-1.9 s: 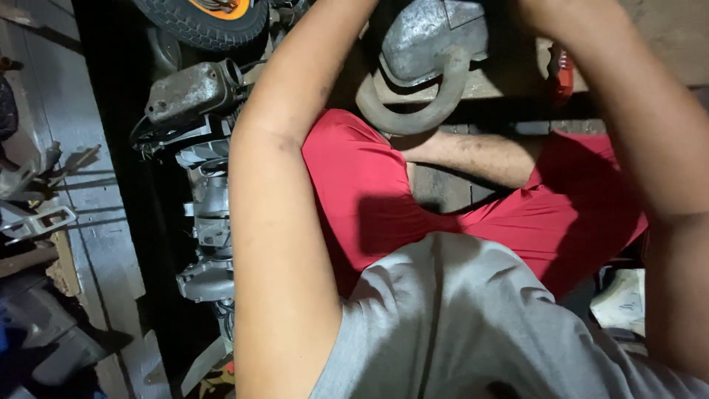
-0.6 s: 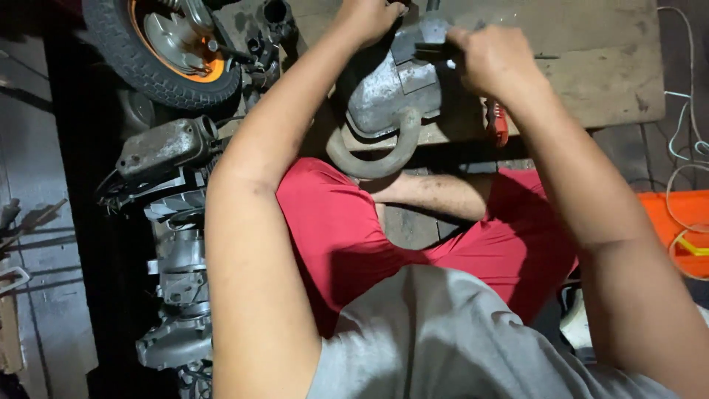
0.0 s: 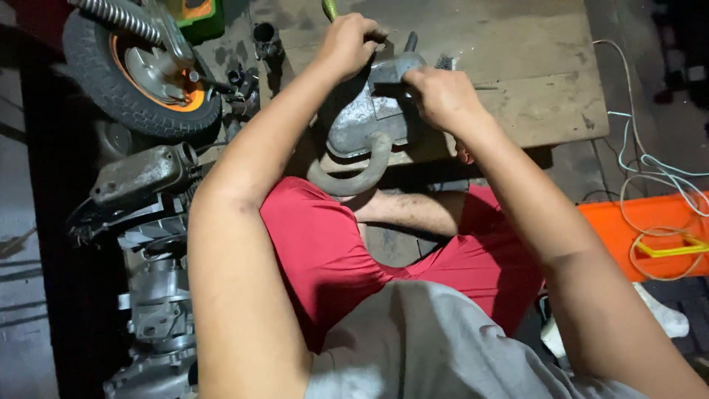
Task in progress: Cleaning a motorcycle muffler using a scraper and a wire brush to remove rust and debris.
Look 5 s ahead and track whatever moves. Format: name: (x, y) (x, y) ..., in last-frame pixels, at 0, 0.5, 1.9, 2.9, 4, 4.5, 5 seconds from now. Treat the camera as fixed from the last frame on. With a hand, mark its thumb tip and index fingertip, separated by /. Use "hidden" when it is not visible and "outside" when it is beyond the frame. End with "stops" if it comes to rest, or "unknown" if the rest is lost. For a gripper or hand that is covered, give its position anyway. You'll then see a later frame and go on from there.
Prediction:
dark metal scraper with pointed handle: (403, 90) (411, 87) (413, 87) (429, 78) (395, 79) (390, 90) (395, 94)
right hand: (424, 90)/(413, 75) (426, 89)/(417, 77) (425, 88)/(422, 73) (444, 83)/(432, 64) (422, 86)/(405, 69) (410, 87)/(402, 76) (420, 99)/(408, 82)

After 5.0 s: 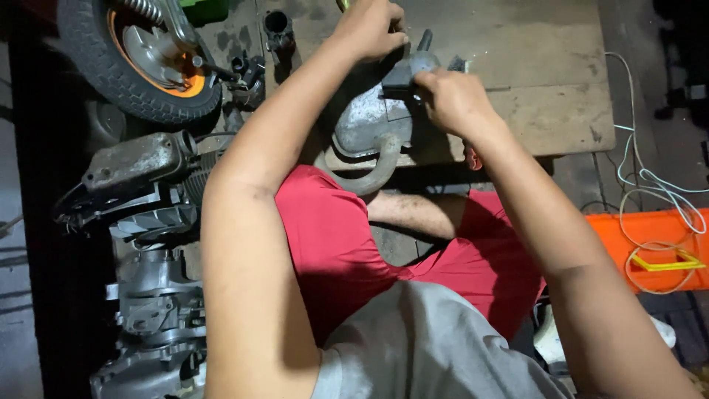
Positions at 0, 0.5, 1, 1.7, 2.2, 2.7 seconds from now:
dark metal scraper with pointed handle: (413, 91) (417, 92) (450, 85) (501, 97) stops
wire brush with red handle: (471, 151) (471, 151) (471, 151) (479, 107) (489, 116) (468, 109)
right hand: (436, 97)/(425, 79) (436, 93)/(427, 81) (467, 98)/(457, 85) (465, 143)/(482, 125) (482, 141)/(488, 132) (462, 151)/(485, 134)

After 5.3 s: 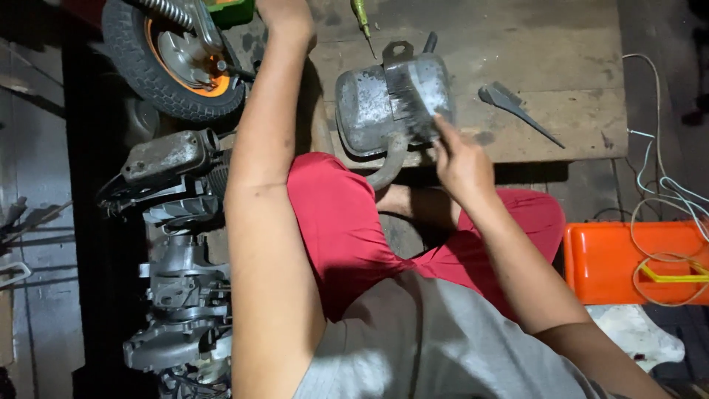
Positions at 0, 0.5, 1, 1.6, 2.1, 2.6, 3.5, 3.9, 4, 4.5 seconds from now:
dark metal scraper with pointed handle: (514, 109) (514, 109) (514, 109) (514, 109) (514, 109) (514, 109) (514, 109) (514, 109) (519, 125) (540, 120)
wire brush with red handle: (425, 111) (423, 102) (471, 82) (471, 90) (486, 93) (463, 119) (494, 109) (498, 116) stops
right hand: (439, 148)/(439, 120) (443, 122)/(441, 102) (501, 103)/(488, 81) (512, 104)/(477, 85) (519, 103)/(494, 86) (477, 159)/(474, 131) (499, 128)/(505, 120) (524, 135)/(531, 128) (523, 139)/(527, 131) (538, 136)/(555, 121)

